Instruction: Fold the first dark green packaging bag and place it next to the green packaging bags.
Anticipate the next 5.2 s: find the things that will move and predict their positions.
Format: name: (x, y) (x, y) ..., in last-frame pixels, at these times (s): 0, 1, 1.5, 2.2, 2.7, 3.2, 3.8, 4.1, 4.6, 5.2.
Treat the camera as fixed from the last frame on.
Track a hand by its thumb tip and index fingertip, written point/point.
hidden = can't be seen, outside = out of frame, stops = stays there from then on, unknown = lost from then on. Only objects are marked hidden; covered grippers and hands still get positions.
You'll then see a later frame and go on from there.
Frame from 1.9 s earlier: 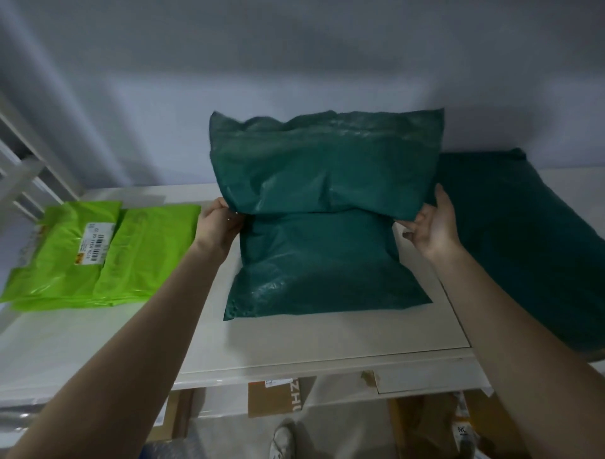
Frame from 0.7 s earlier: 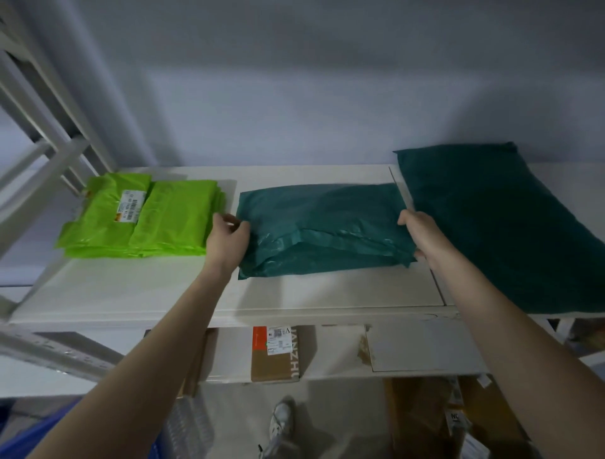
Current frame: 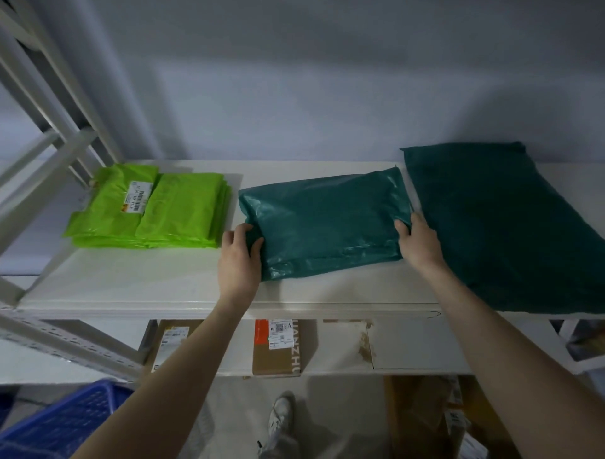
dark green packaging bag: (328, 223) (328, 217) (330, 223) (333, 224) (336, 222) (339, 222) (342, 221) (349, 219) (342, 221) (286, 174)
left hand: (258, 237)/(249, 226) (256, 244)/(244, 230) (270, 281)/(273, 257) (290, 276)/(286, 251) (303, 268)/(292, 257) (364, 274)/(364, 246) (379, 273)/(372, 250) (343, 232)/(332, 233) (311, 224)/(274, 212) (251, 167)/(222, 152)
right hand: (397, 218)/(402, 217) (321, 248)/(317, 222) (279, 280)/(275, 253) (305, 275)/(307, 256) (357, 276)/(354, 256) (365, 278)/(362, 260) (403, 272)/(407, 259) (417, 236)/(440, 216) (390, 221)/(393, 208) (330, 173)/(336, 158)

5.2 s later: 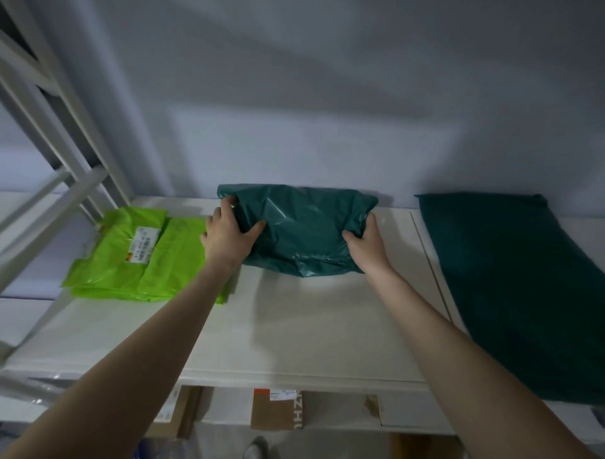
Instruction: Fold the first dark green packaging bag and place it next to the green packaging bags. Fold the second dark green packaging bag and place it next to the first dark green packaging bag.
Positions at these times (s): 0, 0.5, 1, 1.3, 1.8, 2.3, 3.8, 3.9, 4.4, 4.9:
dark green packaging bag: (299, 228) (237, 177) (198, 180) (196, 196) (191, 196) (181, 193) (172, 191) stops
dark green packaging bag: (520, 289) (520, 289) (520, 289) (520, 289) (520, 289) (520, 289) (500, 288) (500, 289) (490, 290) (393, 315)
left hand: (263, 219)/(234, 202) (191, 159)/(162, 142) (147, 163)/(119, 139) (140, 186)/(115, 158) (166, 196)/(168, 181) (197, 182)/(194, 157) (469, 291)/(457, 271) (465, 282)/(450, 264) (459, 267)/(447, 255) (352, 278)/(351, 258)
right hand: (345, 229)/(351, 212) (270, 178)/(280, 153) (219, 180)/(235, 154) (223, 200)/(243, 175) (193, 202)/(203, 182) (224, 191)/(232, 159) (545, 326)/(558, 298) (535, 326)/(547, 298) (524, 321)/(532, 299) (472, 294)/(482, 270)

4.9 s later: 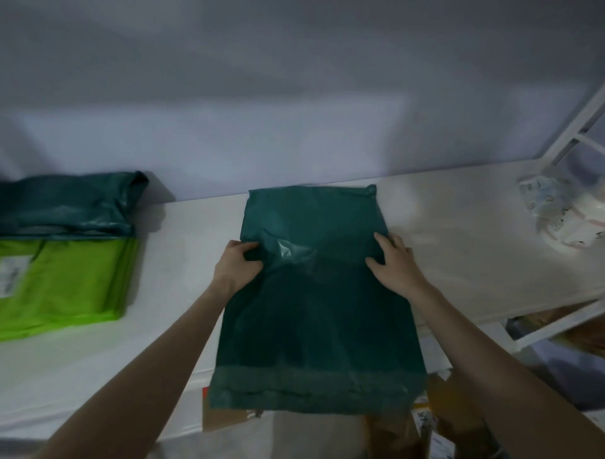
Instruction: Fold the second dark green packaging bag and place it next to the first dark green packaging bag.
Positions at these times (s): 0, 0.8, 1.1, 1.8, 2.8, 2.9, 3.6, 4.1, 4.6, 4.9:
dark green packaging bag: (318, 289) (221, 263) (218, 209) (251, 268) (248, 269) (248, 268) (238, 265) (240, 266) (245, 294) (253, 318)
left hand: (257, 264)/(257, 244) (187, 184)/(226, 176) (194, 134)/(223, 113) (225, 258)/(221, 239) (223, 260)/(221, 250) (218, 255)/(216, 244) (213, 316)/(209, 279) (182, 306)/(174, 283) (209, 274)/(215, 273) (223, 265)/(219, 248)
right hand: (367, 255)/(375, 231) (231, 207)/(208, 132) (225, 190)/(252, 175) (281, 236)/(300, 240) (257, 259)/(265, 245) (257, 257)/(268, 241) (225, 320)/(232, 281) (263, 296)/(282, 270) (247, 262)/(256, 264) (249, 265)/(249, 242)

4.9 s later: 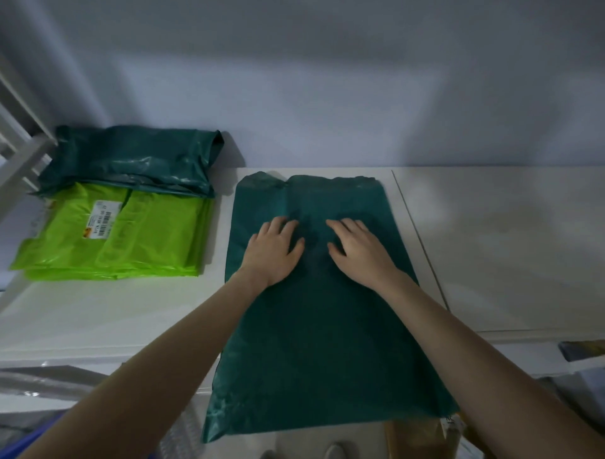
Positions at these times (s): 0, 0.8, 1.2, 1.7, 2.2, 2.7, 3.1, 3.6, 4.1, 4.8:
dark green packaging bag: (320, 295) (315, 274) (321, 278) (323, 278) (321, 279) (320, 287) (325, 245) (327, 257) (327, 264) (323, 279)
left hand: (302, 237)/(295, 219) (301, 208)/(299, 188) (287, 201)/(271, 182) (278, 199)/(268, 168) (264, 217)/(257, 162) (248, 225)/(234, 227) (256, 189)/(250, 189) (253, 203)/(252, 206) (254, 223)/(234, 207) (238, 270)/(242, 250)
right hand: (329, 241)/(328, 217) (305, 207)/(303, 187) (344, 203)/(349, 184) (349, 200)/(360, 186) (369, 220)/(386, 200) (387, 225)/(387, 225) (390, 191)/(386, 192) (434, 182)/(408, 211) (395, 235)/(405, 235) (405, 285)/(412, 260)

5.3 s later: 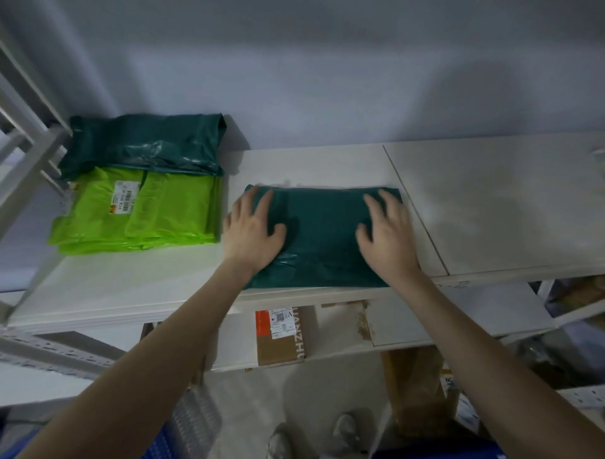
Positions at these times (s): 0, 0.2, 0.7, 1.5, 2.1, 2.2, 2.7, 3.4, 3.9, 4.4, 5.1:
dark green packaging bag: (323, 237) (325, 235) (332, 206) (328, 204) (329, 203) (329, 203) (330, 199) (327, 195) (328, 195) (340, 197) (334, 203)
left hand: (279, 222)/(268, 187) (311, 227)/(302, 197) (310, 198)/(300, 169) (265, 255)/(264, 231) (286, 250)/(283, 227) (291, 247)/(284, 229) (342, 252)/(338, 225) (346, 244)/(330, 236) (363, 246)/(365, 221) (353, 210)/(354, 207) (325, 188)/(315, 167)
right hand: (362, 225)/(370, 196) (314, 226)/(320, 200) (318, 197)/(324, 175) (270, 251)/(275, 239) (314, 251)/(317, 235) (328, 252)/(329, 234) (345, 252)/(344, 243) (368, 248)/(373, 231) (396, 240)/(399, 223) (378, 195)/(383, 181) (345, 190)/(356, 168)

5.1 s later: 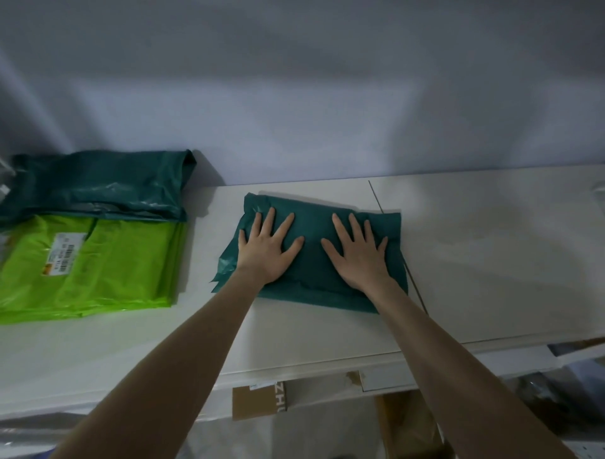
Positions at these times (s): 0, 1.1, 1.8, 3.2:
dark green packaging bag: (312, 253) (297, 301) (253, 227) (23, 252)
left hand: (301, 238)/(291, 211) (249, 269)/(211, 252) (210, 207)/(202, 207) outside
right hand: (323, 240)/(336, 212) (306, 286)/(351, 249) (282, 220)/(320, 183) (81, 238)/(113, 179)

